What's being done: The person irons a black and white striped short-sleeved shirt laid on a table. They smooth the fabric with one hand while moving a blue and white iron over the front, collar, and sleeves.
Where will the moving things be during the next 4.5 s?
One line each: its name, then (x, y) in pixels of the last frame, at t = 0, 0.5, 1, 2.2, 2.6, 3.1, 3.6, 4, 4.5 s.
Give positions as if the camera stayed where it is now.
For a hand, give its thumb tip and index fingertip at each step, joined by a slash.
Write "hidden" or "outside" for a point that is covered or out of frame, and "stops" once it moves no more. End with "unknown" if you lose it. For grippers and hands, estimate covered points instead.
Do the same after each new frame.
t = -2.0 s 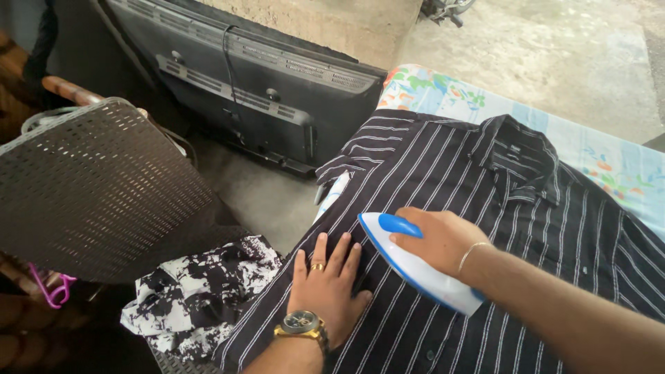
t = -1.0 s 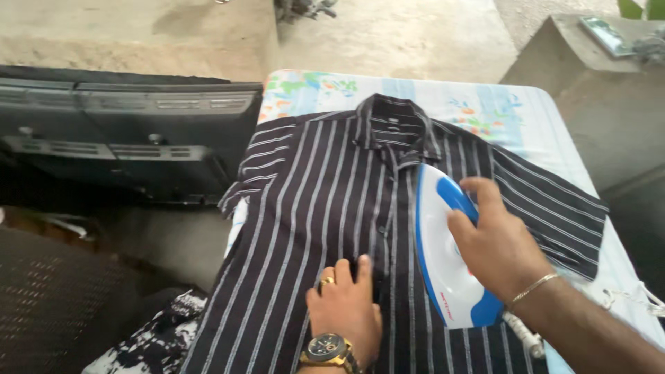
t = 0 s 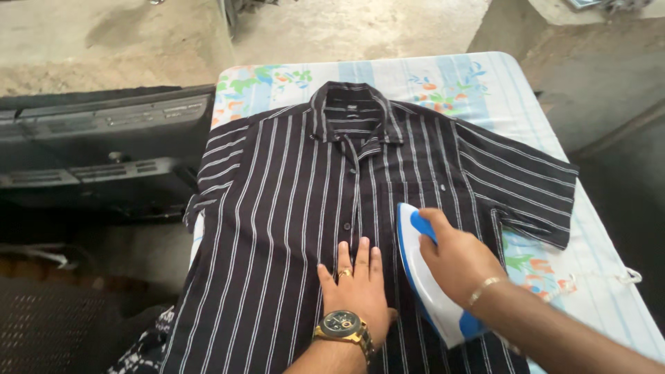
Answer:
blue and white iron: (434, 276) (441, 282) (456, 309) (486, 322) (487, 319) (486, 314) (487, 315) (487, 320) (479, 321)
right hand: (425, 238)/(426, 215) (435, 248)/(438, 223) (459, 281)/(455, 251) (487, 295)/(499, 265) (489, 296)/(498, 266) (494, 290)/(510, 268) (491, 291)/(500, 262) (483, 297)/(490, 265) (474, 307)/(473, 270)

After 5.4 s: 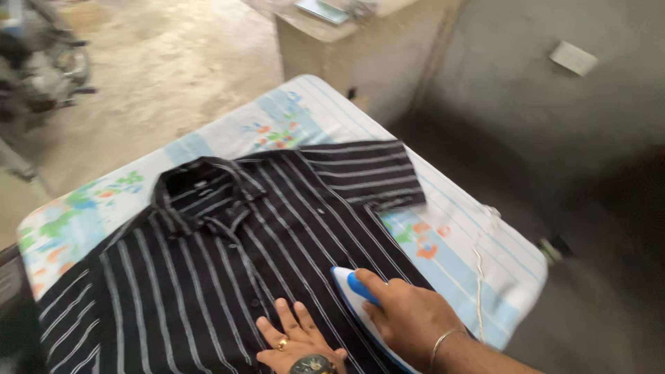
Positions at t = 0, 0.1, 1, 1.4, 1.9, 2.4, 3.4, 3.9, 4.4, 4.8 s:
blue and white iron: (374, 318) (364, 306) (365, 228) (358, 189) (380, 164) (372, 165) (390, 171) (401, 168) (327, 204) (332, 209)
left hand: (343, 351)/(294, 307) (342, 350)/(294, 306) (348, 358)/(301, 310) (348, 279)/(319, 276) (357, 255)/(299, 201) (359, 258)/(300, 204) (357, 256)/(298, 203) (359, 254)/(298, 202) (337, 255)/(282, 233) (347, 273)/(284, 245)
right hand: (368, 307)/(358, 270) (356, 293)/(350, 260) (339, 207)/(336, 186) (328, 173)/(341, 163) (351, 149)/(357, 139) (340, 150)/(356, 145) (362, 155)/(376, 149) (373, 151)/(385, 143) (305, 189)/(299, 174) (303, 189)/(307, 179)

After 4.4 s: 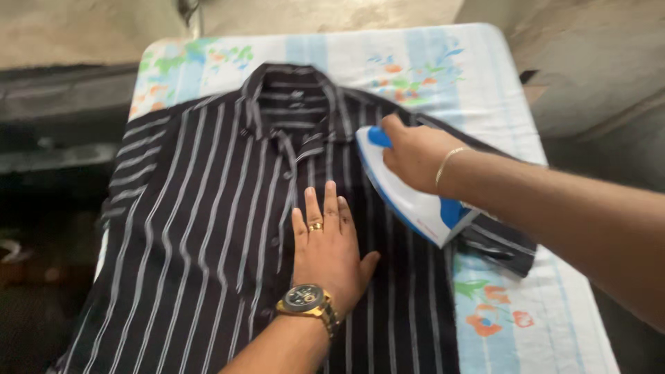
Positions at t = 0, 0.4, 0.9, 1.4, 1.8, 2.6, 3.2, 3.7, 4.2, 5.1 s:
blue and white iron: (408, 187) (409, 197) (404, 232) (400, 277) (394, 268) (385, 322) (390, 324) (396, 329) (397, 322) (397, 342)
left hand: (382, 251)/(341, 192) (380, 276)/(336, 203) (370, 291)/(335, 202) (342, 314)/(339, 203) (342, 316)/(339, 204) (339, 311)/(338, 201) (343, 311)/(338, 199) (344, 311)/(340, 198) (346, 309)/(342, 198) (349, 314)/(342, 201)
right hand: (395, 156)/(400, 136) (393, 156)/(405, 147) (390, 193)/(404, 180) (391, 238)/(404, 226) (388, 230)/(401, 222) (383, 287)/(401, 265) (391, 287)/(410, 272) (398, 291)/(415, 283) (401, 295)/(421, 285) (400, 313)/(422, 289)

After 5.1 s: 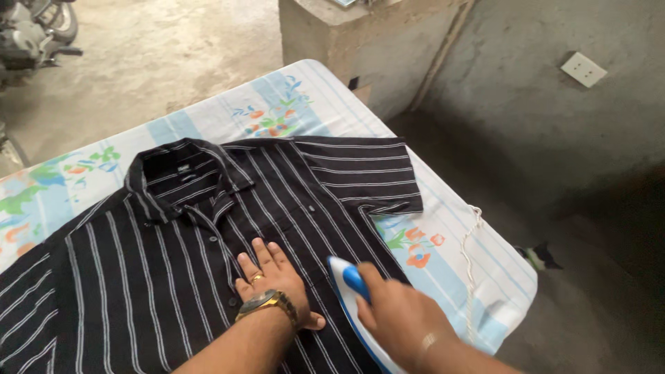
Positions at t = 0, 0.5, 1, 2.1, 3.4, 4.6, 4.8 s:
blue and white iron: (368, 316) (373, 317) (382, 334) (390, 339) (386, 325) stops
right hand: (357, 293)/(362, 266) (355, 292)/(363, 271) (374, 311)/(384, 294) (384, 324)/(394, 302) (376, 302)/(393, 289) (376, 295)/(392, 286) (372, 297)/(385, 281)

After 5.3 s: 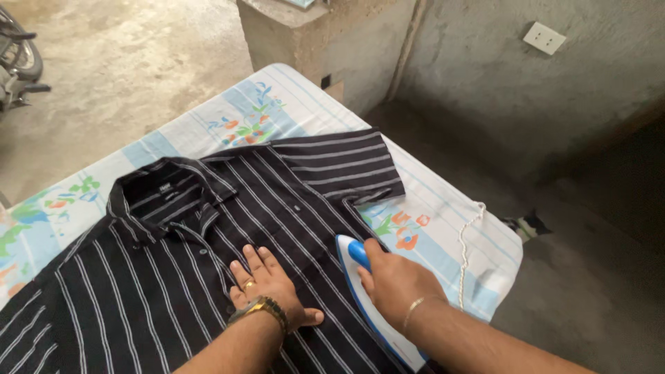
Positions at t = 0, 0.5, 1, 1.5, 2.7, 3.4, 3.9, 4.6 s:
blue and white iron: (375, 301) (368, 304) (368, 324) (362, 343) (358, 340) (348, 272) (293, 236) (265, 211)
left hand: (321, 320)/(256, 250) (320, 320)/(257, 248) (314, 307)/(264, 255) (283, 303)/(281, 224) (282, 306)/(282, 225) (279, 304)/(276, 227) (260, 276)/(209, 255) (262, 283)/(217, 256)
right hand: (360, 275)/(375, 266) (353, 279)/(368, 267) (357, 309)/(367, 291) (358, 345)/(357, 316) (348, 320)/(357, 298) (333, 252)/(345, 234) (264, 215)/(258, 194) (238, 186)/(232, 165)

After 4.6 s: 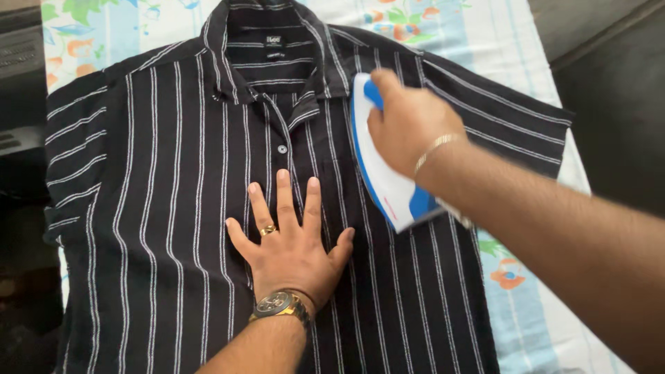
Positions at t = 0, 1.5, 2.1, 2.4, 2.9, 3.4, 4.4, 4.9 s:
blue and white iron: (391, 156) (414, 231) (421, 209) (409, 190) (408, 253) (395, 278) (379, 313) (376, 277)
left hand: (347, 232)/(314, 175) (346, 230)/(313, 177) (347, 232)/(314, 177) (347, 231)/(314, 176) (343, 228)/(314, 178) (325, 230)/(303, 187) (325, 224)/(303, 183) (324, 224)/(301, 183)
right hand: (379, 111)/(383, 79) (400, 192)/(395, 151) (408, 169)/(406, 127) (397, 149)/(394, 118) (397, 228)/(391, 179) (394, 249)/(391, 206) (383, 290)/(381, 249) (376, 247)/(380, 205)

